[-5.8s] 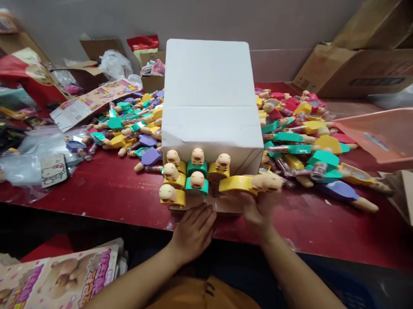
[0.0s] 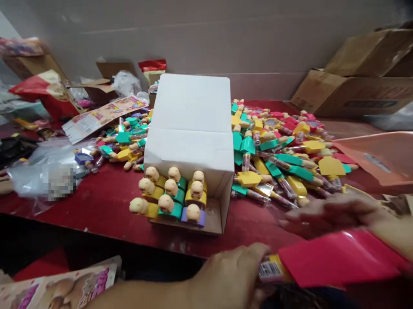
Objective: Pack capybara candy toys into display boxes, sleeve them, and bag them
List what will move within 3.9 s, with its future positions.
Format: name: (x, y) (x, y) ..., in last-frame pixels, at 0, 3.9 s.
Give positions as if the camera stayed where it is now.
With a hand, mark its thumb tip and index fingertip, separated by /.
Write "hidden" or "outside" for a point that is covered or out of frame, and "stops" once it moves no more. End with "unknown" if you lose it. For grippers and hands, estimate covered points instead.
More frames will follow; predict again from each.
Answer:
red capybara candy toy: (336, 257) (215, 185)
left hand: (273, 295)/(270, 243) (201, 270)/(210, 249)
right hand: (355, 216)/(321, 218) (283, 201)/(276, 215)

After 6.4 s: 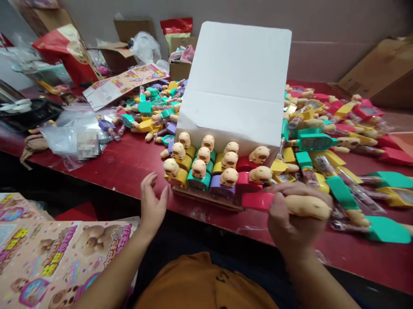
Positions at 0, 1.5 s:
capybara display box: (231, 129) (233, 187)
left hand: (166, 188)/(162, 178) (176, 213)/(172, 209)
right hand: (276, 189)/(294, 196) (251, 232)/(263, 232)

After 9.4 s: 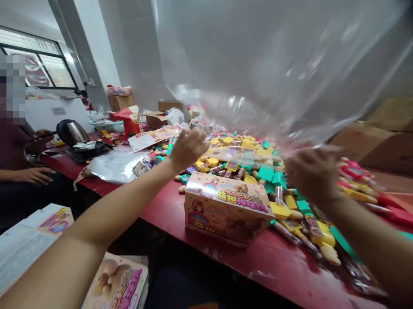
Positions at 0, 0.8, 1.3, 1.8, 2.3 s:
clear plastic bag: (265, 82) (227, 171) (228, 186) (226, 190) (220, 193)
left hand: (204, 144)/(203, 147) (186, 186)/(187, 188) (183, 213)/(183, 218) (184, 214)/(187, 217) (185, 216)/(189, 219)
right hand: (273, 160)/(276, 166) (268, 208)/(271, 215) (274, 218)/(271, 226) (274, 222)/(271, 228) (271, 233)/(268, 241)

